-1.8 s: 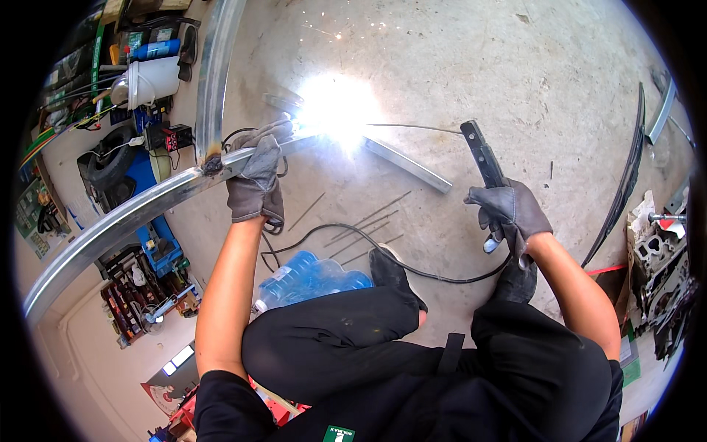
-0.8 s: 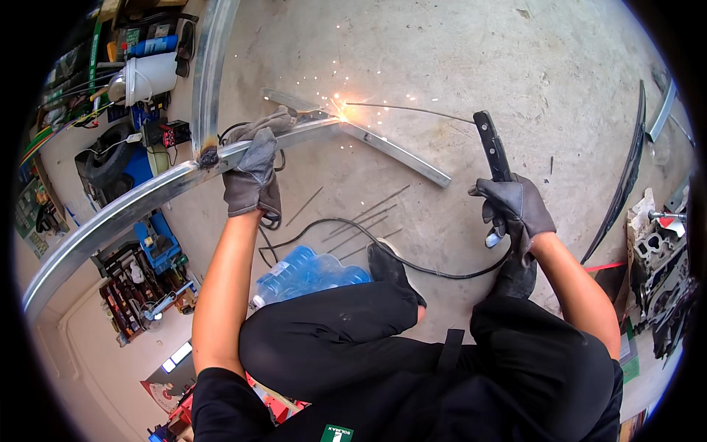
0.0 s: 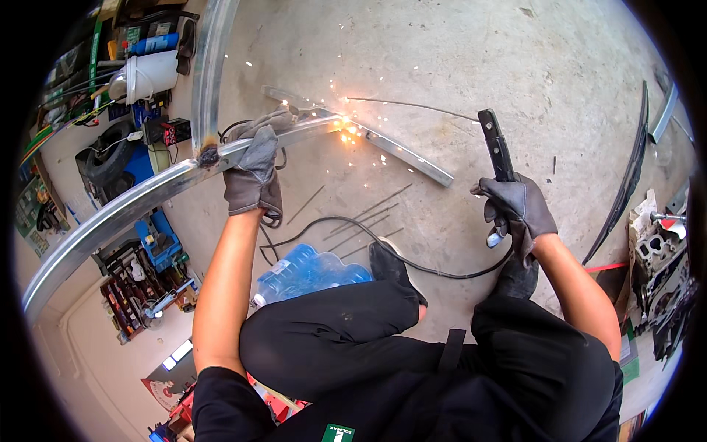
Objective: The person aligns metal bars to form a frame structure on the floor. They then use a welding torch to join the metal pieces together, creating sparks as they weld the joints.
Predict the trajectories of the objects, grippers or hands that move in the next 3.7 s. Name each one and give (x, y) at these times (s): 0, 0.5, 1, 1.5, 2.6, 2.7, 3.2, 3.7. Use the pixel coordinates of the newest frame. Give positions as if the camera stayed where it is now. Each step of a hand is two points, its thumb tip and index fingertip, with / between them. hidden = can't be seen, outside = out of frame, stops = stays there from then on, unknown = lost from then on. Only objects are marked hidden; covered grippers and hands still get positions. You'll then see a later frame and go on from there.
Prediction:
black welding electrode holder with rod: (499, 155) (481, 148) (485, 152) (490, 159) (492, 151) (492, 151) (491, 153) (495, 158)
left hand: (274, 127)/(283, 120) (275, 132)/(287, 122) (276, 129)/(285, 122) (261, 131)/(274, 124) (261, 171)/(266, 169) (264, 170)/(266, 164) (246, 166)/(253, 160) (256, 161)/(265, 154)

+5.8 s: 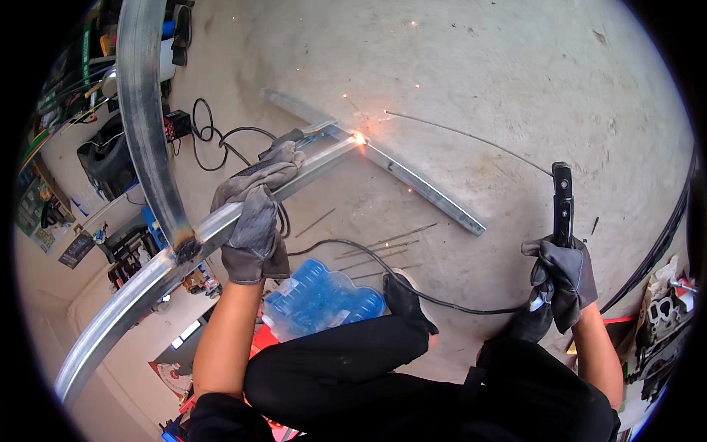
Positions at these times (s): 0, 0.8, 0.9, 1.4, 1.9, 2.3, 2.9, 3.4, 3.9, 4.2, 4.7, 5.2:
black welding electrode holder with rod: (563, 212) (537, 240) (534, 238) (525, 235) (527, 236) (509, 244) (522, 236) (529, 231) (529, 230) (515, 229) (522, 230) (527, 228)
left hand: (257, 196)/(257, 190) (288, 172)/(301, 165) (286, 171)/(293, 169) (285, 170)/(301, 161) (295, 168)/(292, 154) (281, 169)/(283, 156) (285, 170)/(298, 159) (283, 167)/(292, 157) (281, 174)/(289, 160) (285, 166)/(296, 157) (282, 169)/(289, 154) (280, 168)/(296, 156)
right hand: (539, 247)/(529, 250) (514, 273)/(514, 260) (512, 272)/(513, 259) (502, 268)/(505, 258) (504, 268)/(507, 257) (496, 276)/(496, 268) (502, 268)/(504, 260) (506, 265)/(507, 256) (503, 262)/(505, 256) (496, 261)/(500, 257) (500, 263)/(504, 256) (504, 260)/(505, 254)

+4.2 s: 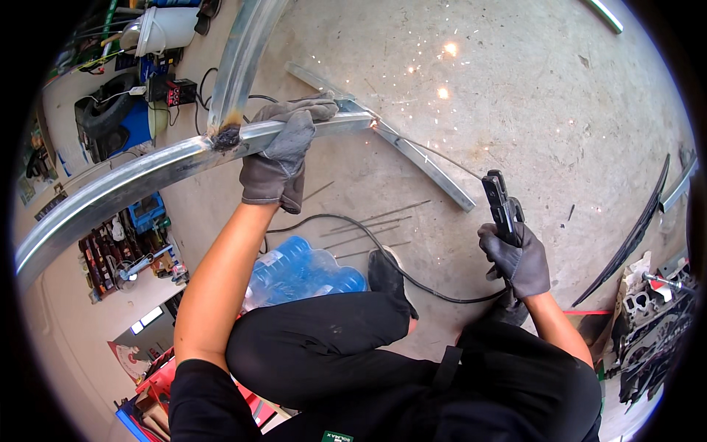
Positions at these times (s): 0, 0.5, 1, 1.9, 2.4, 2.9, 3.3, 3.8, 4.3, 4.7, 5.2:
left hand: (311, 117)/(321, 111) (305, 120)/(314, 110) (309, 115)/(322, 110) (311, 116)/(322, 112) (290, 128)/(294, 109) (290, 118)/(294, 108) (314, 115)/(323, 110) (310, 115)/(326, 108) (307, 114)/(319, 107) (314, 115)/(323, 111) (315, 115)/(321, 110)

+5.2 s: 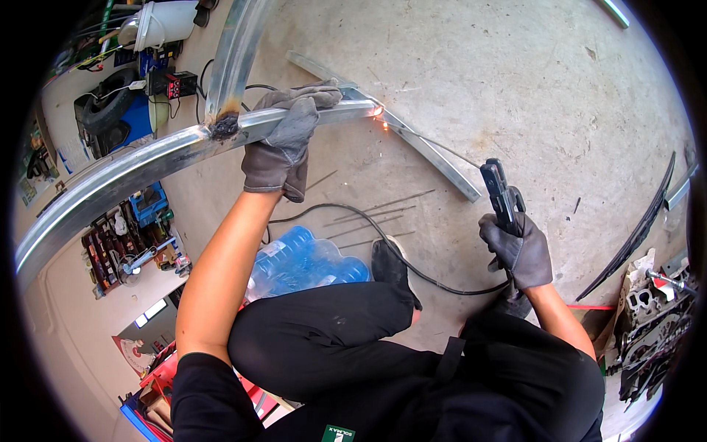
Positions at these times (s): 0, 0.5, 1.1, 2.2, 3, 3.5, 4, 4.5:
black welding electrode holder with rod: (502, 198) (503, 194) (528, 197) (510, 193) (511, 188) (543, 203) (549, 211) (615, 238)
left hand: (317, 103)/(323, 98) (311, 107)/(311, 93) (315, 106)/(318, 97) (320, 96)/(332, 90) (309, 97)/(316, 93) (321, 95)/(332, 90) (324, 93)/(339, 91) (335, 134)/(329, 112)
right hand: (486, 224)/(487, 229) (487, 220)/(489, 224) (504, 224)/(500, 220) (488, 220)/(488, 223) (488, 214)/(489, 216) (517, 225)/(509, 227) (524, 232)/(516, 235) (595, 248)/(579, 249)

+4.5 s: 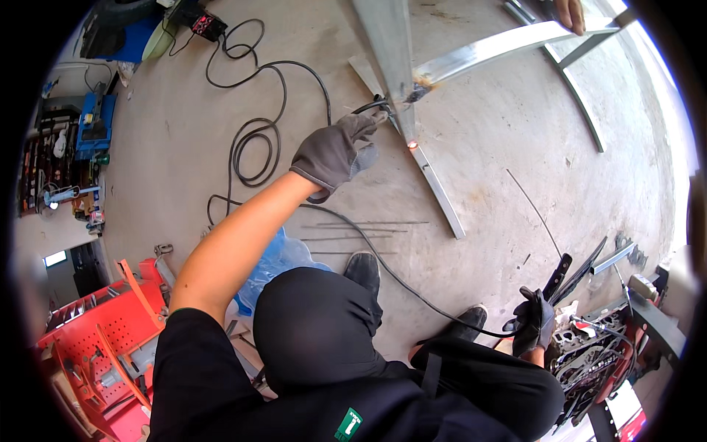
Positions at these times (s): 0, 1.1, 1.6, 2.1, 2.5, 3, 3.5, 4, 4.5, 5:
black welding electrode holder with rod: (553, 283) (639, 263) (607, 214) (571, 216) (573, 194) (598, 190) (595, 207) (587, 203) (587, 197) (585, 190)
left hand: (374, 146)/(374, 125) (420, 231)/(416, 225) (388, 211)/(385, 199) (338, 184)/(328, 184) (364, 189)/(354, 187) (393, 179)/(391, 180) (402, 180)/(403, 184) (403, 179)/(403, 183) (406, 182)/(406, 183) (405, 198)/(399, 193)
right hand: (538, 289)/(523, 291) (629, 273)/(607, 267) (604, 214)/(577, 216) (564, 228)/(544, 238) (567, 207)/(551, 219) (594, 205)/(583, 225) (592, 222)/(579, 233) (586, 217)/(569, 229) (584, 211)/(566, 222) (579, 199)/(561, 213)

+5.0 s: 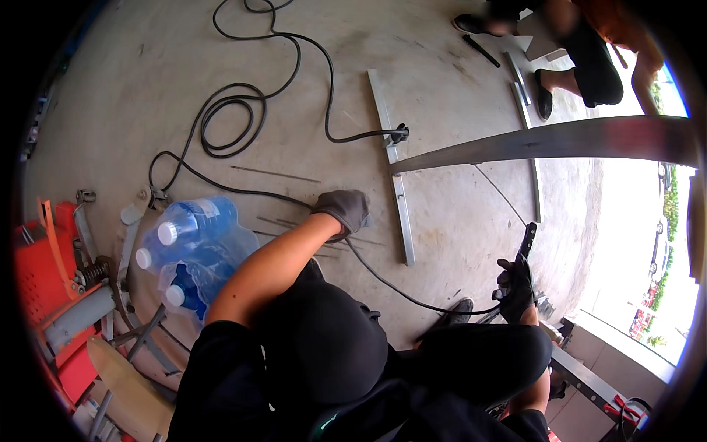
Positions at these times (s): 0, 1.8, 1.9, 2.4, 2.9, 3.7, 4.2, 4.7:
black welding electrode holder with rod: (525, 250) (477, 243) (476, 242) (473, 242) (460, 239) (447, 239) stops
left hand: (365, 216)/(359, 210) (406, 80)/(386, 64) (407, 81)/(381, 54) (432, 83)/(398, 61) (464, 90)/(440, 68) (412, 72)/(384, 49) (422, 72)/(406, 68) (432, 74)/(414, 68)
right hand: (519, 256)/(500, 263) (471, 245)/(453, 250) (470, 245)/(452, 250) (467, 244)/(449, 250) (449, 252)/(444, 254) (439, 254)/(433, 256) stops

